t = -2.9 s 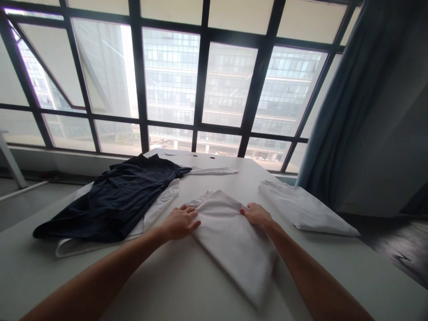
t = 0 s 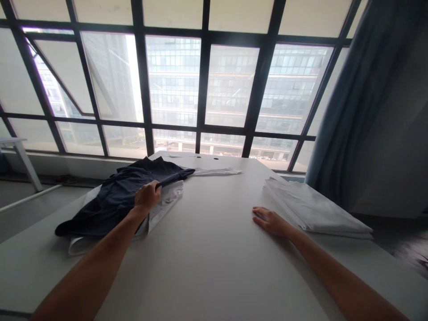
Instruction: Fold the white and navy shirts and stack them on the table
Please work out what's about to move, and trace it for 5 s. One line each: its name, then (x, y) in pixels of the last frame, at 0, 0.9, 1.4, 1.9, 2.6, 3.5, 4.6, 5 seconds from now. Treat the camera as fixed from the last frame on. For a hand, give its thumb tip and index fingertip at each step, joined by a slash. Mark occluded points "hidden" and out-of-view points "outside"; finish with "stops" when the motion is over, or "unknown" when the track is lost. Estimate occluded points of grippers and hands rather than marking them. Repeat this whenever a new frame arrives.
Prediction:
navy short-sleeved shirt: (126, 196) (157, 221) (189, 232) (209, 236) (216, 244) (211, 244) (212, 244) (215, 245)
left hand: (163, 185)/(163, 183) (210, 273)/(220, 265) (183, 227)/(190, 218) (189, 267)/(190, 262) (180, 241)/(186, 224) (170, 190)/(163, 188) (181, 221)/(179, 205) (173, 232)/(171, 218)
right hand: (254, 218)/(251, 212) (199, 211)/(197, 202) (232, 207)/(230, 200) unknown

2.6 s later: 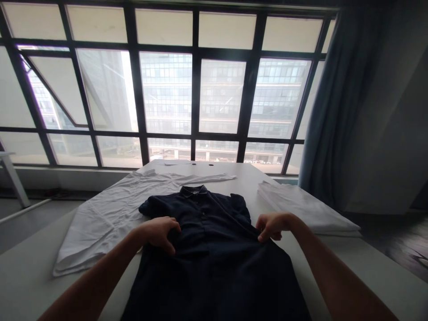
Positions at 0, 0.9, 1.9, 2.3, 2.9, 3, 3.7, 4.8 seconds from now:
navy short-sleeved shirt: (211, 250) (206, 251) (208, 251) (210, 252) (208, 248) (207, 245) (206, 229) (204, 233)
left hand: (175, 249)/(181, 231) (164, 198)/(158, 196) (176, 228)/(174, 212) (168, 241)/(166, 226) (180, 216)/(176, 206) (182, 208)/(178, 205) (201, 195)/(202, 196) (205, 198)/(205, 198)
right hand: (257, 239)/(259, 235) (232, 211)/(231, 210) (248, 213)/(247, 208) (260, 222)/(257, 218) (235, 220)/(234, 210) (230, 212)/(230, 207) (208, 198)/(207, 197) (207, 197)/(205, 198)

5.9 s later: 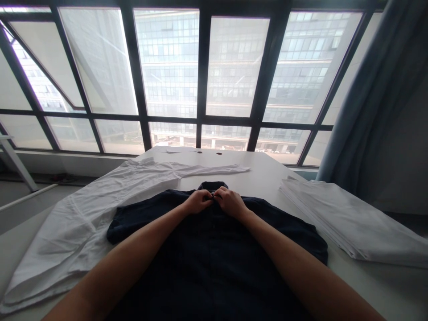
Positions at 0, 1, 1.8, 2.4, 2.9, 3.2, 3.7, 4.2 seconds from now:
left hand: (212, 201)/(212, 199) (210, 208)/(212, 211) (220, 209)/(215, 210) (217, 209)/(216, 211) (222, 207)/(216, 212) (217, 208)/(216, 211) (216, 207)/(217, 208) (203, 203)/(194, 193)
right hand: (216, 197)/(214, 196) (213, 214)/(217, 211) (219, 208)/(218, 208) (219, 208)/(218, 208) (216, 212)/(216, 210) (217, 210)/(217, 211) (220, 207)/(220, 212) (228, 208)/(236, 198)

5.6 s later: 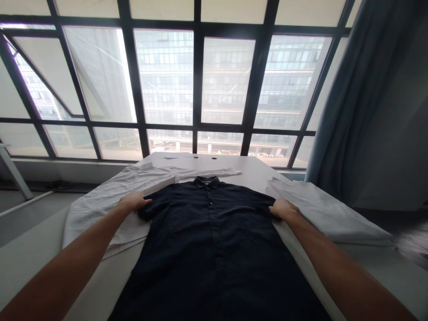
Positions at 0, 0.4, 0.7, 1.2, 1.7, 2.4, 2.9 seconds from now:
navy short-sleeved shirt: (214, 245) (214, 244) (213, 247) (212, 246) (212, 242) (209, 233) (210, 233)
right hand: (267, 205)/(271, 203) (268, 194)/(268, 192) (249, 193)/(253, 182) (224, 217)/(220, 199) (220, 222)/(219, 209) (217, 195)/(220, 188) (218, 191)/(222, 183)

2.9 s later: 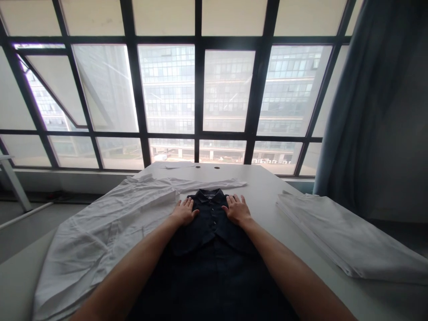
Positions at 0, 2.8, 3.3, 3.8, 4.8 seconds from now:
navy short-sleeved shirt: (214, 261) outside (233, 304) (224, 265) (220, 241)
left hand: (200, 212)/(194, 203) outside (209, 264)/(198, 265) (197, 215)/(195, 207) (195, 199)/(193, 196)
right hand: (223, 208)/(226, 199) outside/(265, 304) (269, 275)/(273, 270) (251, 230)/(249, 220) (235, 208)/(238, 198)

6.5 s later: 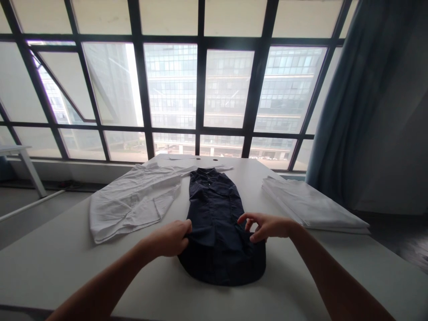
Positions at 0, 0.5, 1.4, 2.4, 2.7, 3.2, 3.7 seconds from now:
left hand: (183, 242)/(188, 239) (187, 237)/(190, 237) (209, 260)/(208, 260) (210, 259)/(216, 232) (212, 270)/(214, 245) (203, 265)/(206, 267) (195, 236)/(198, 219)
right hand: (252, 244)/(238, 225) (250, 220)/(245, 212) (243, 238)/(240, 224) (221, 249)/(215, 240) (229, 242)/(218, 234) (216, 256)/(235, 264) (211, 245)/(203, 228)

